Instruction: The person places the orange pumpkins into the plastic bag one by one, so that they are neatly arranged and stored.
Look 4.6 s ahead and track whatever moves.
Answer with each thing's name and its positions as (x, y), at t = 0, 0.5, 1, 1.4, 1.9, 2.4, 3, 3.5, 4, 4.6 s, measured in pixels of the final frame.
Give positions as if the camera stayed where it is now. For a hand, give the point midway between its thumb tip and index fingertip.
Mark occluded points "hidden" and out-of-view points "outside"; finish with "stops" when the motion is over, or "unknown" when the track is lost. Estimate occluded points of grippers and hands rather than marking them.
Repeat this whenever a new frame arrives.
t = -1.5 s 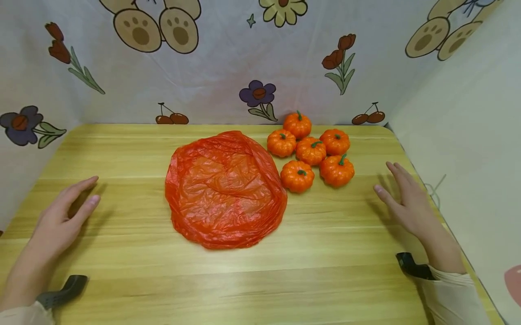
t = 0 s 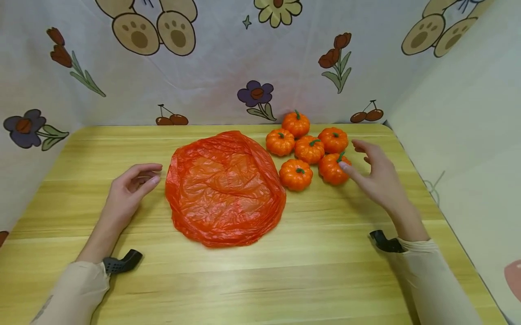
small orange pumpkin: (334, 169) (334, 169) (334, 168) (337, 166) (340, 158) (323, 147) (295, 139) (266, 137) (239, 137) (206, 140)
left hand: (159, 173) (176, 178) stops
right hand: (350, 152) (342, 163) (340, 168) (343, 165) (345, 158) (328, 146) (299, 137) (270, 136) (243, 135) (209, 138)

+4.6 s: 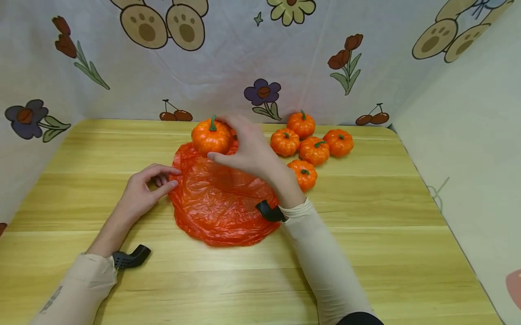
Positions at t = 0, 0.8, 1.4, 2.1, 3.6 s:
small orange pumpkin: (212, 137) (202, 159) (195, 176) stops
right hand: (215, 136) (203, 157) (195, 173) (195, 169) (284, 146)

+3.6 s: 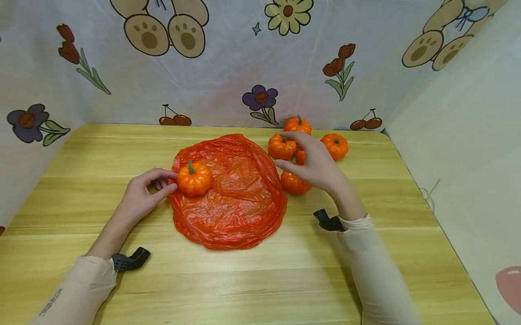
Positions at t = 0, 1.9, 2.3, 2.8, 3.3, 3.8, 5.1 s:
small orange pumpkin: (296, 181) (296, 181) (295, 180) (295, 181) (295, 178) (290, 176) (219, 201)
right hand: (281, 149) (308, 170) (299, 180) (297, 182) (298, 178) (291, 177) (221, 202)

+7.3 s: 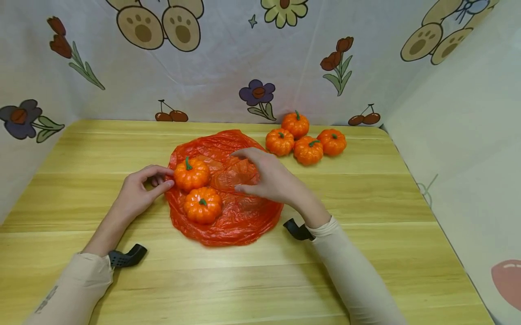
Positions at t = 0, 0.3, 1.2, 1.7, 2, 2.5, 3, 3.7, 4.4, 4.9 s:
small orange pumpkin: (331, 142) (331, 142) (331, 142) (331, 142) (331, 142) (331, 142) (332, 142) (332, 141) (341, 129) (332, 124)
right hand: (237, 172) (257, 160) (320, 138) (336, 133) (342, 133) (342, 139) (340, 141) (340, 142) (349, 130) (341, 124)

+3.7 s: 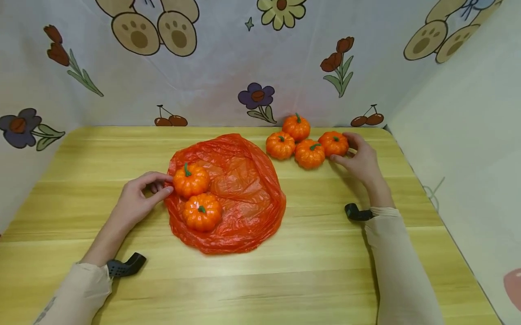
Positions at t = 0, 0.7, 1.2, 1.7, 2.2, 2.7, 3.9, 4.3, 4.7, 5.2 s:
small orange pumpkin: (333, 144) (343, 132) (333, 127) (316, 126) (287, 130) (250, 135) (218, 159) stops
right hand: (343, 144) (351, 132) (342, 126) (324, 125) (295, 128) (258, 134) (225, 156) (225, 157) (225, 152) (230, 145)

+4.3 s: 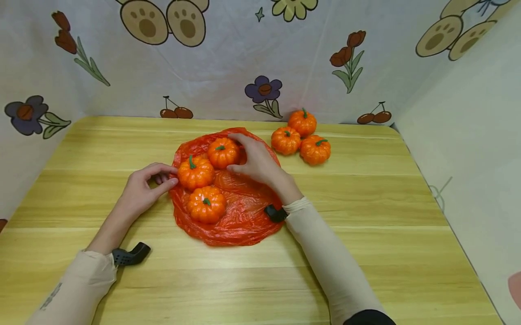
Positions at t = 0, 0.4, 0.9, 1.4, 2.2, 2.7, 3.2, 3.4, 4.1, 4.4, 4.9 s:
small orange pumpkin: (315, 150) (315, 150) (315, 150) (315, 150) (315, 150) (315, 150) (315, 150) (315, 149) (316, 143) (314, 142) (292, 148)
right hand: (230, 151) (231, 146) (236, 139) (251, 132) (308, 129) (323, 133) (318, 145) (316, 147) (318, 141) (315, 139) (292, 145)

